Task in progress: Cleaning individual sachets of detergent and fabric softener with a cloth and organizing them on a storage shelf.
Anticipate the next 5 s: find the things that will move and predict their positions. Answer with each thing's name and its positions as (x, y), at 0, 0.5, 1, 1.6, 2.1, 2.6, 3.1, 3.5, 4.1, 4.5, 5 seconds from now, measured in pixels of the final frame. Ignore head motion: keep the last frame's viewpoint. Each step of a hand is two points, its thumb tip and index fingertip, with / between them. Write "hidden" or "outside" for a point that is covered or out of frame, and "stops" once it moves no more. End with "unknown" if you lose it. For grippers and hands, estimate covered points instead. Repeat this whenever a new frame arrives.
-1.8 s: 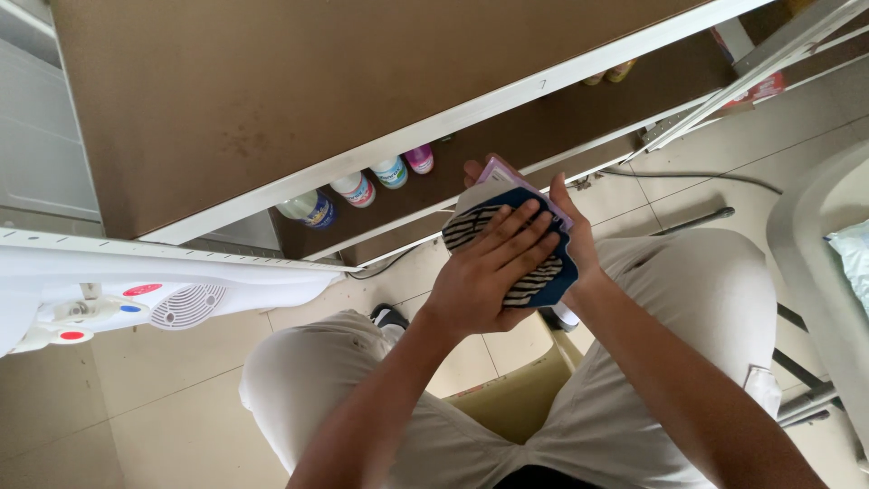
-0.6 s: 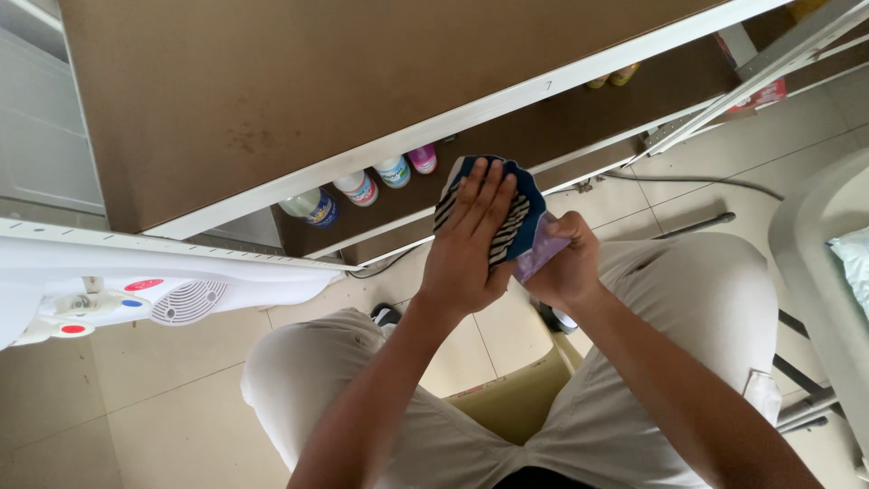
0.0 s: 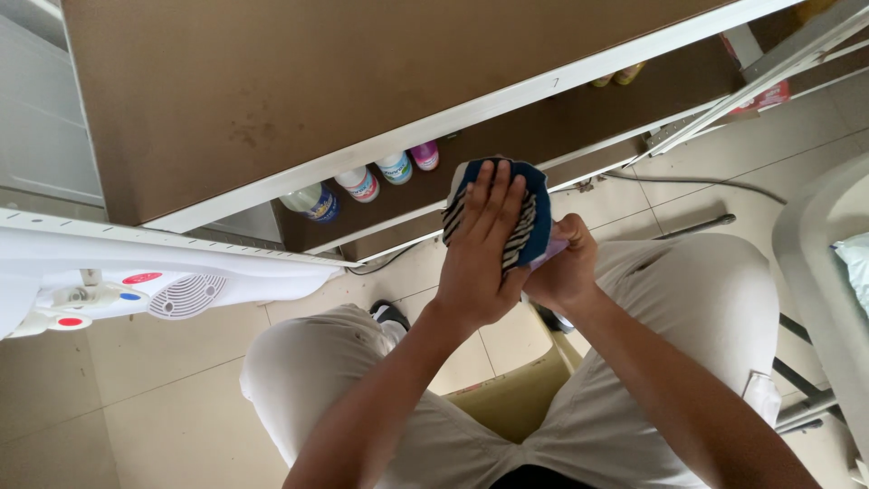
blue and zebra-striped cloth: (497, 215) (494, 208) (499, 212) (518, 237) (522, 245) (527, 260) (499, 205) (465, 211) (453, 213) (470, 206) (552, 269)
purple Downy sachet: (549, 250) (546, 237) (549, 239) (513, 172) (504, 176) (539, 196) (539, 250) (510, 242) (501, 209) (486, 190) (541, 199)
left hand: (529, 258)/(522, 177) (518, 254)/(516, 171) (525, 255)/(521, 174) (553, 290)/(563, 215) (552, 300)/(572, 231) (554, 314)/(573, 244) (532, 237)/(514, 163) (459, 194)/(470, 171) (470, 194)/(467, 193) (484, 212)/(469, 184) (559, 301)/(549, 237)
right hand: (554, 230)/(530, 221) (577, 193)/(503, 182) (581, 188)/(502, 179) (585, 176)/(504, 155) (578, 174)/(499, 159) (631, 165)/(522, 149) (554, 205)/(487, 223) (537, 242)/(485, 210) (550, 190)/(534, 172) (568, 181)/(549, 172) (597, 178)/(548, 161)

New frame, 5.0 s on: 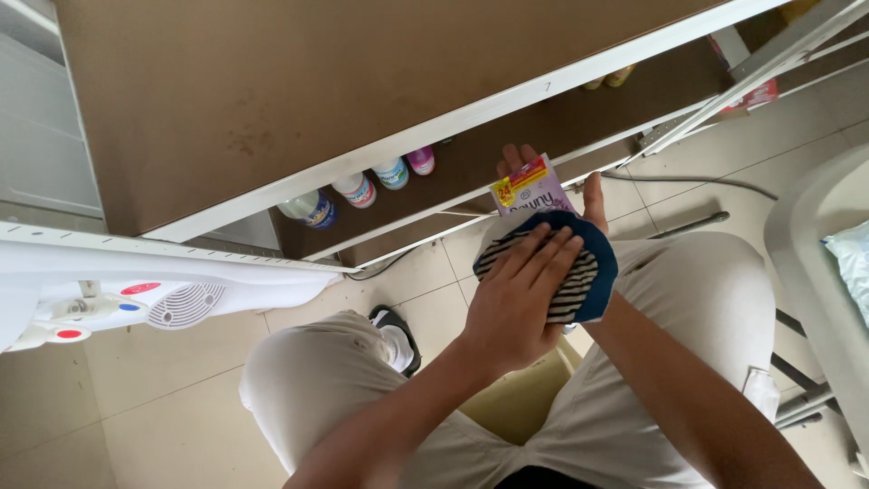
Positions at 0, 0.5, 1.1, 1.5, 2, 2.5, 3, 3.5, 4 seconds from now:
blue and zebra-striped cloth: (547, 266) (552, 268) (531, 236) (527, 236) (510, 213) (526, 220) (529, 236) (529, 231) (524, 245)
purple Downy sachet: (535, 198) (540, 198) (528, 175) (524, 175) (537, 206) (554, 245) (527, 173) (528, 167) (561, 199)
left hand: (555, 299)/(543, 235) (569, 319)/(579, 244) (567, 285)/(552, 200) (568, 287)/(553, 205) (545, 264)/(522, 182) (550, 280)/(559, 204) (540, 300)/(573, 237) (544, 291)/(574, 229) (535, 300)/(561, 253)
right hand: (589, 176)/(541, 161) (611, 173)/(536, 145) (601, 183)/(518, 155) (597, 186)/(525, 151) (585, 198)/(521, 155) (585, 167)/(516, 144) (599, 171)/(515, 148) (603, 170)/(515, 147) (653, 169)/(552, 134)

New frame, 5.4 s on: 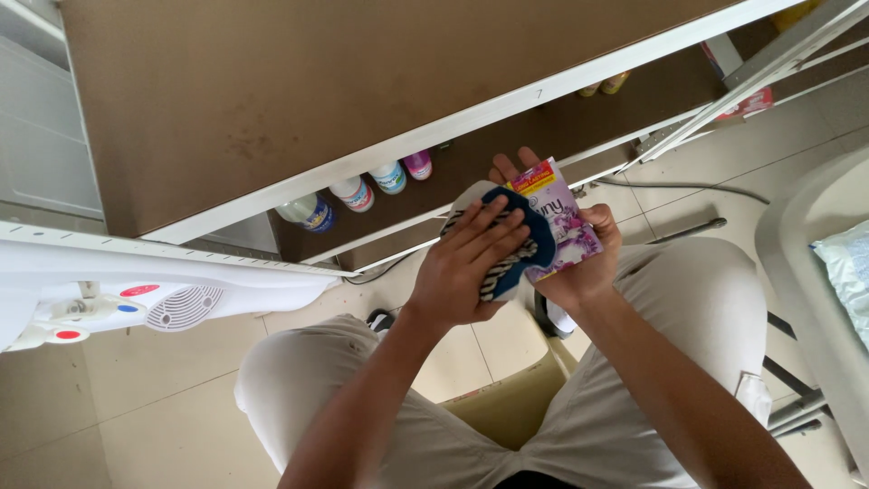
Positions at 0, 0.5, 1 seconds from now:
blue and zebra-striped cloth: (500, 240) (511, 235) (495, 223)
purple Downy sachet: (554, 221) (547, 224) (537, 252)
left hand: (517, 293)/(529, 225) (525, 279)/(521, 206) (526, 265)/(510, 192)
right hand: (589, 210)/(520, 148) (567, 196)/(532, 170) (536, 233)/(515, 214)

